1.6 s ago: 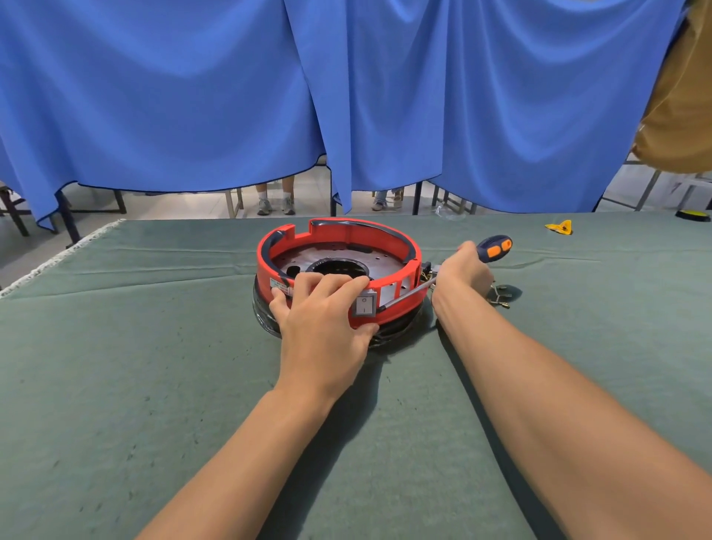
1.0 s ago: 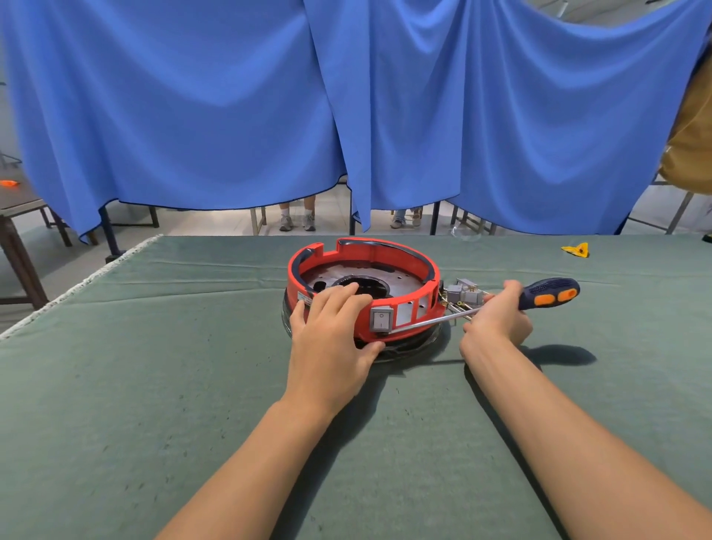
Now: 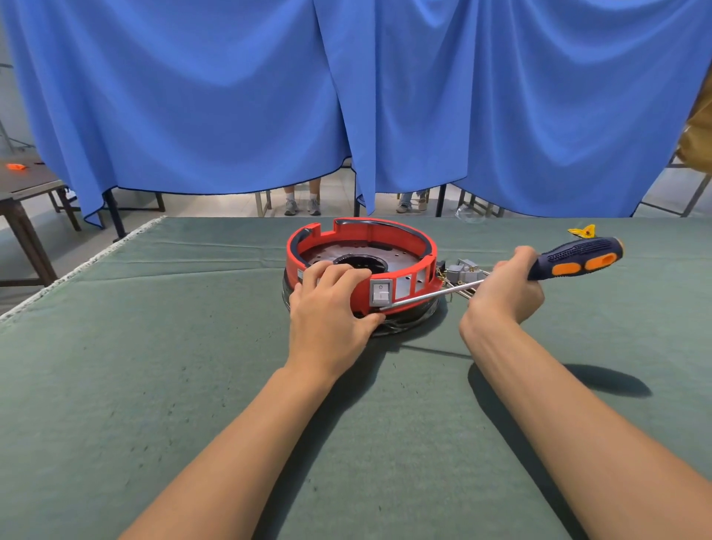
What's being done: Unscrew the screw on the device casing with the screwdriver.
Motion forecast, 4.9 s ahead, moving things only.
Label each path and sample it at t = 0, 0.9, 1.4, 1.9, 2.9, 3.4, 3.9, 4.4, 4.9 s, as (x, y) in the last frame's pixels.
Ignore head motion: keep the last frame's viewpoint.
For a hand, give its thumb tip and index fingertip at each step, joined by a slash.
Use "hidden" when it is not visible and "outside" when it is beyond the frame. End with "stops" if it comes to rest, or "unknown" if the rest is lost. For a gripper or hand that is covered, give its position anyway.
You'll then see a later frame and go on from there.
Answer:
navy and orange screwdriver: (512, 275) (495, 272) (518, 261) (521, 175) (437, 134) (448, 134) (454, 134) (405, 188) (549, 223)
small grey rocker switch: (380, 293) (380, 293) (380, 293) (380, 293) (380, 293) (380, 293) (380, 293) (470, 386) (449, 387)
left hand: (382, 313)/(367, 267) (380, 317)/(371, 278) (379, 316)/(369, 274) (376, 314)/(365, 271) (374, 309)/(361, 264) (375, 309)/(360, 264) (376, 311)/(361, 264) (381, 317)/(362, 265) (377, 310)/(372, 290)
right hand: (514, 254)/(500, 262) (501, 253)/(486, 263) (516, 240)/(502, 254) (503, 147)/(502, 191) (418, 114)/(430, 162) (431, 113)/(443, 161) (443, 110)/(445, 150) (396, 168)/(398, 193) (530, 200)/(523, 225)

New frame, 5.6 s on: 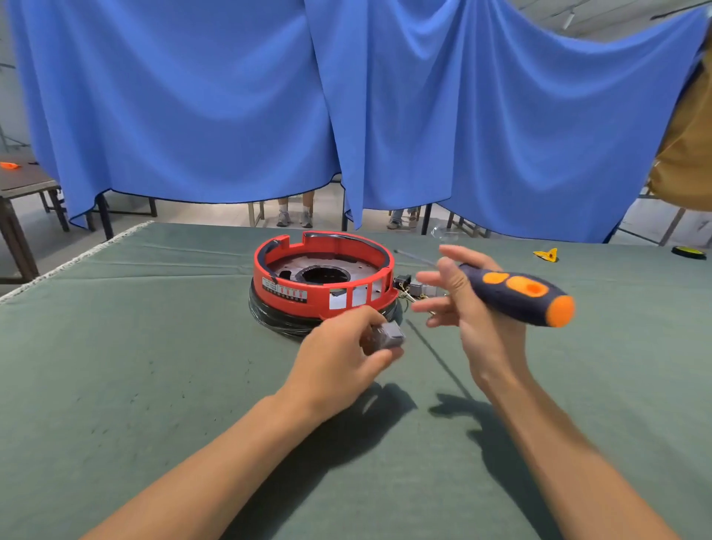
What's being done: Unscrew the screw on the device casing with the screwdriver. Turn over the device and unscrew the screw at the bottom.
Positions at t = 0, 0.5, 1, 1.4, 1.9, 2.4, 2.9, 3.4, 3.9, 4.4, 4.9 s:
navy and orange screwdriver: (478, 283) (441, 301) (423, 292) (455, 296) (478, 290) (478, 265) (382, 171) (327, 161) (306, 173) (309, 183) (315, 181)
round red device with metal plate: (324, 284) (324, 284) (321, 283) (319, 268) (328, 298) (341, 305) (346, 309) (348, 316) (368, 357) stops
small grey rocker switch: (387, 336) (395, 292) hidden hidden hidden hidden hidden hidden hidden hidden hidden
left hand: (403, 348)/(387, 327) (358, 315)/(357, 285) (319, 311)/(309, 282) (316, 260)/(305, 271) (254, 285)/(274, 280) (256, 278)/(261, 292) (252, 288)/(237, 314) (248, 289)/(243, 304) (269, 286)/(273, 304) stops
right hand: (442, 261)/(440, 248) (391, 298)/(417, 286) (424, 306)/(418, 289) (421, 293)/(443, 286) (453, 265)/(462, 274) (450, 236)/(453, 245) (353, 173)/(365, 189) (315, 153)/(330, 163) (294, 163)/(310, 174) (297, 171)/(311, 186) (309, 166)/(322, 177)

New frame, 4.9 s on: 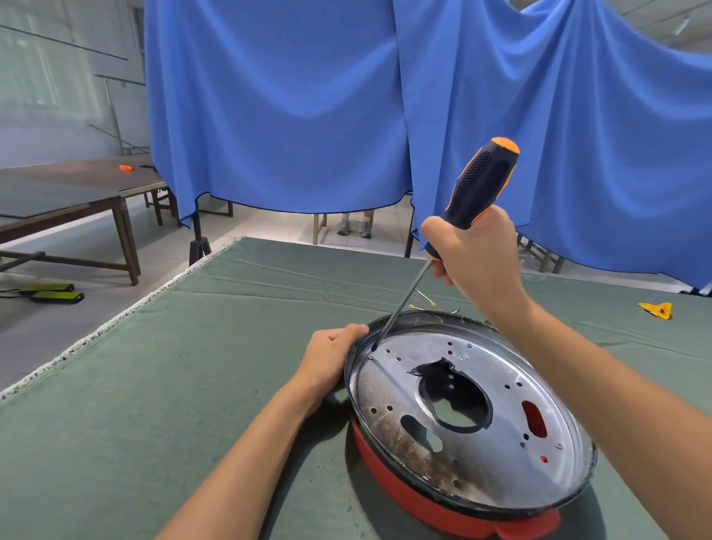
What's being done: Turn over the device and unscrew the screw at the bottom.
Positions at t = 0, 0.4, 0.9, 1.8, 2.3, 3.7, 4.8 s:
navy and orange screwdriver: (439, 243) (425, 240) (395, 236) (394, 232) (394, 234) (404, 239) (361, 210)
round red device with metal plate: (467, 421) (465, 419) (468, 411) (466, 405) (462, 405) (427, 411) (455, 390)
left hand: (366, 326)/(366, 345) (366, 327)/(362, 346) (385, 308)/(392, 331) (392, 324)/(402, 316) (382, 342)/(387, 340) (332, 340)/(371, 332) (351, 335)/(352, 344)
right hand: (433, 227)/(450, 242) (416, 230)/(441, 243) (360, 213)/(399, 230) (379, 183)/(400, 186) (379, 176)/(396, 185) (405, 175)/(425, 172) (327, 108)/(343, 99)

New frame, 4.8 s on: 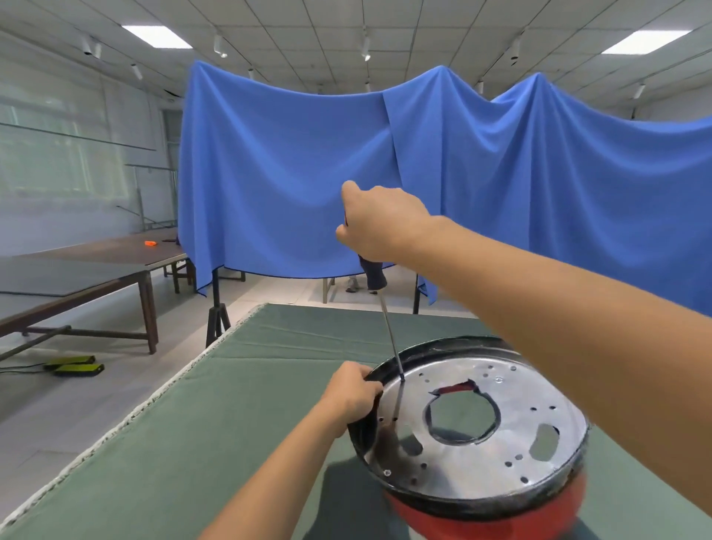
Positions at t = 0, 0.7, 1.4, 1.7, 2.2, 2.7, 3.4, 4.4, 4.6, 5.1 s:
navy and orange screwdriver: (378, 286) (398, 305) (405, 306) (407, 303) (402, 303) (398, 301) (402, 304) (406, 304) (411, 304) (414, 304)
round red device with metal plate: (469, 434) (409, 465) (401, 462) stops
small metal screw: (402, 383) (392, 398) (398, 396) (397, 397) (394, 395) (392, 395) (392, 395) hidden hidden hidden
left hand: (373, 389)/(376, 397) (360, 381)/(354, 384) (387, 389)/(388, 381) (390, 391)/(393, 372) (385, 387)/(389, 380) (385, 386)/(388, 379) (385, 386)/(387, 379) (394, 379)/(391, 379) stops
right hand: (350, 217)/(361, 211) (389, 251)/(402, 255) (396, 239)/(415, 245) (381, 242)/(403, 246) (395, 241)/(408, 243) (386, 250)/(397, 249) (379, 240)/(402, 245) (392, 241)/(408, 236) (399, 235)/(417, 235) (399, 250)/(415, 238)

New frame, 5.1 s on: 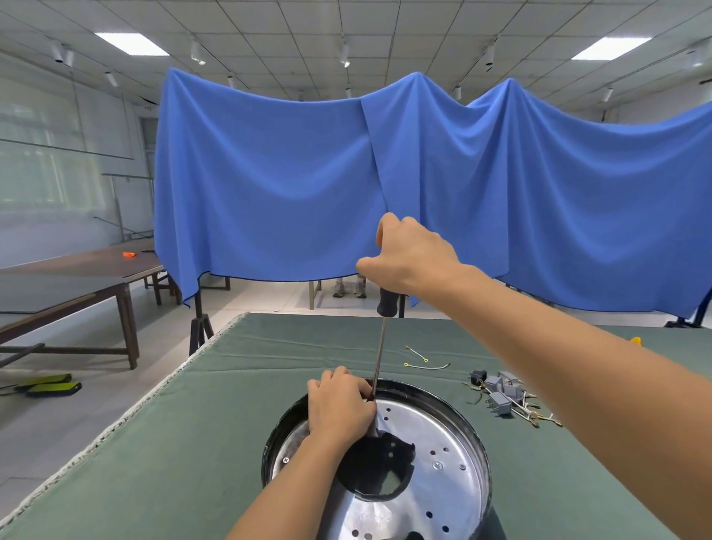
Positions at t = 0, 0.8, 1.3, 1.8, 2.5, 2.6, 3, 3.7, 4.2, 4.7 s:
navy and orange screwdriver: (386, 310) (384, 303) (402, 281) (378, 378) (361, 384) (359, 384) (359, 383) (360, 385) (366, 373) (420, 337)
round red device with metal plate: (377, 468) (376, 467) (375, 462) (376, 471) (376, 471) (376, 471) (376, 471) (376, 471) (386, 475) (413, 437)
left hand: (376, 388)/(373, 384) (370, 384)/(370, 385) (352, 368)/(351, 379) (340, 341)/(338, 365) (236, 388)/(246, 383) (240, 403)/(252, 402) (245, 405)/(250, 407) (245, 415)/(249, 404) (288, 447)/(279, 457) (364, 354)/(372, 355)
right hand: (369, 257)/(385, 243) (379, 240)/(385, 228) (397, 255)/(424, 243) (371, 374)/(392, 364) (368, 403)/(373, 386) (369, 404)/(376, 389) (367, 401)/(375, 388) (366, 402)/(375, 388) (372, 399)/(380, 382) (422, 362)/(434, 348)

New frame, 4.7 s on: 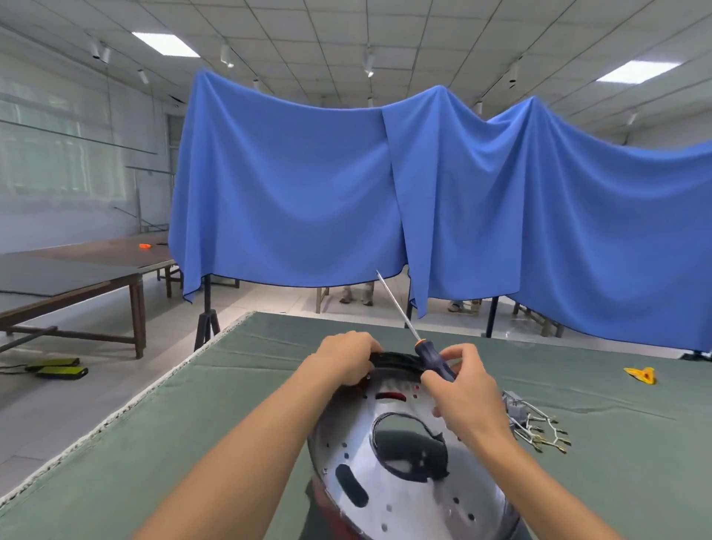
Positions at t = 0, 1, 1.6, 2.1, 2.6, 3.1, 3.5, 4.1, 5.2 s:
navy and orange screwdriver: (425, 350) (419, 324) (430, 335) (428, 338) (425, 337) (426, 337) (409, 332) (420, 315) (405, 317)
round red device with metal plate: (412, 451) (425, 465) (397, 475) (397, 474) (399, 474) (399, 475) (399, 475) (393, 463) (391, 467)
left hand: (368, 362)/(375, 364) (348, 402)/(362, 404) (366, 398)/(375, 392) (382, 413)/(395, 409) (380, 412)/(395, 404) (380, 412)/(395, 404) (380, 408)/(391, 401) (403, 389)/(394, 407) (387, 404)/(392, 401)
right hand: (425, 375)/(438, 362) (396, 308)/(420, 318) (422, 311)/(445, 321) (420, 310)/(442, 322) (417, 315)/(439, 324) (417, 313)/(437, 322) (397, 303)/(417, 311) (403, 259)/(437, 273) (396, 278)/(407, 275)

